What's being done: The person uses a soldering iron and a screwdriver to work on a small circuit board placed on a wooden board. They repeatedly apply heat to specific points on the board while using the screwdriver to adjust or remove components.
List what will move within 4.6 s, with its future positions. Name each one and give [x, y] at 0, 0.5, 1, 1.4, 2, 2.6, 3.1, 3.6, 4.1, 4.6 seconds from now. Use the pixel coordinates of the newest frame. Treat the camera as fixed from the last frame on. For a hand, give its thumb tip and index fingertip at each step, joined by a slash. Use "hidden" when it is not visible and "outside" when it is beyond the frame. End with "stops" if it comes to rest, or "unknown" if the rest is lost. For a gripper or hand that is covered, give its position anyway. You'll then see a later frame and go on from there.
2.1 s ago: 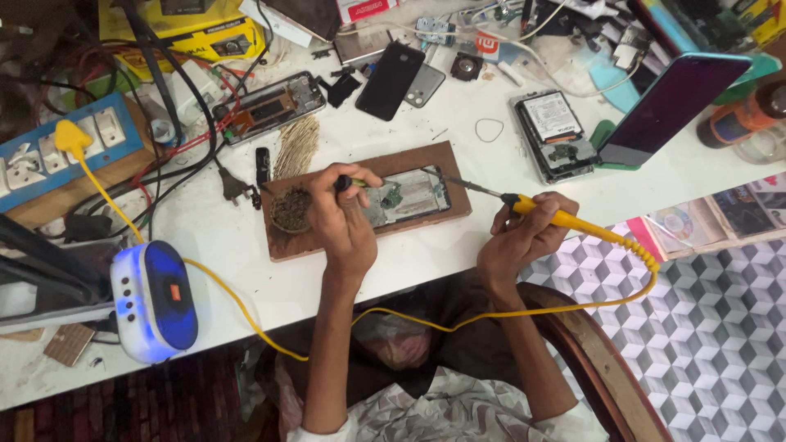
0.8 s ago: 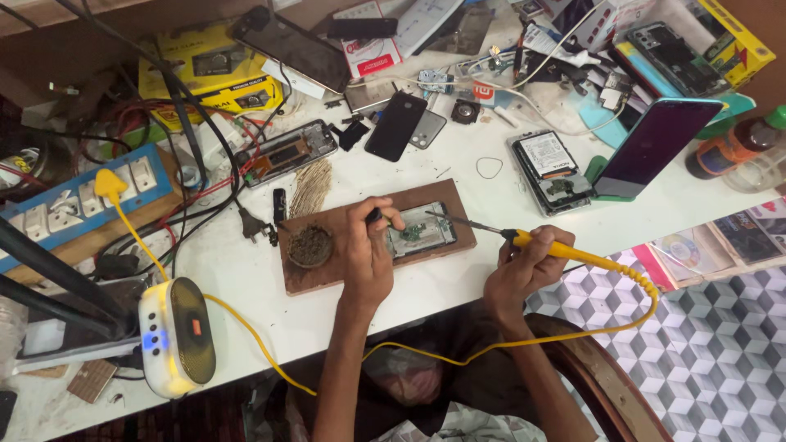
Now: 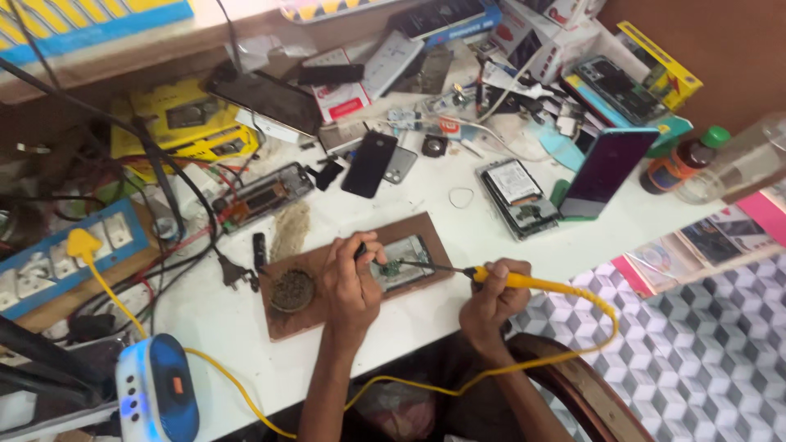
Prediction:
yellow soldering iron: [491, 276] [489, 274] [485, 280] [485, 286] [483, 281] [471, 267] [472, 217] [430, 176] [329, 240] [331, 239]
left hand: [363, 248]/[371, 234] [365, 255]/[372, 238] [357, 251]/[367, 232] [357, 252]/[365, 230] [355, 254]/[364, 231] [356, 263]/[367, 240] [359, 263]/[370, 239] [381, 292]/[390, 273] [375, 302]/[381, 283] [379, 297]/[382, 280]
right hand: [503, 269]/[494, 271] [507, 270]/[500, 271] [501, 271]/[493, 273] [500, 276]/[493, 279] [498, 274]/[490, 277] [463, 257]/[462, 257] [471, 211]/[464, 216] [442, 182]/[449, 174] [323, 249]/[329, 239] [330, 246]/[333, 234]

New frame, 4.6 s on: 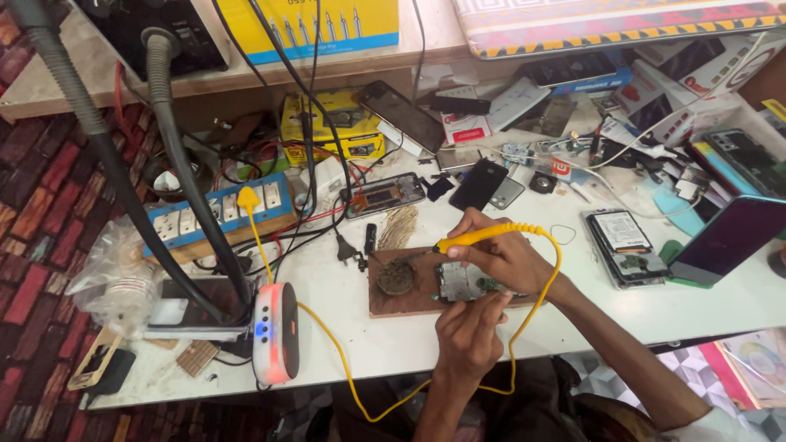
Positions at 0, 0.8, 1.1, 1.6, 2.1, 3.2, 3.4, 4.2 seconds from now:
yellow soldering iron: [457, 243] [628, 276] [630, 280] [628, 272] [618, 276] [625, 310] [621, 310] [617, 309]
small black and yellow screwdriver: hidden [462, 291] [473, 290] [478, 289] [490, 288] [486, 261] stops
left hand: [490, 306]/[503, 290] [458, 289]/[467, 270] [470, 287]/[480, 273] [473, 287]/[486, 271] [481, 280]/[492, 265] [478, 253]/[493, 234] [479, 259]/[497, 236] [471, 257]/[489, 232]
right hand: [456, 248]/[459, 240] [653, 278]/[629, 267] [656, 281]/[634, 271] [657, 276]/[627, 264] [646, 280]/[617, 266] [665, 320]/[633, 310] [661, 316]/[631, 310] [647, 300]/[629, 305]

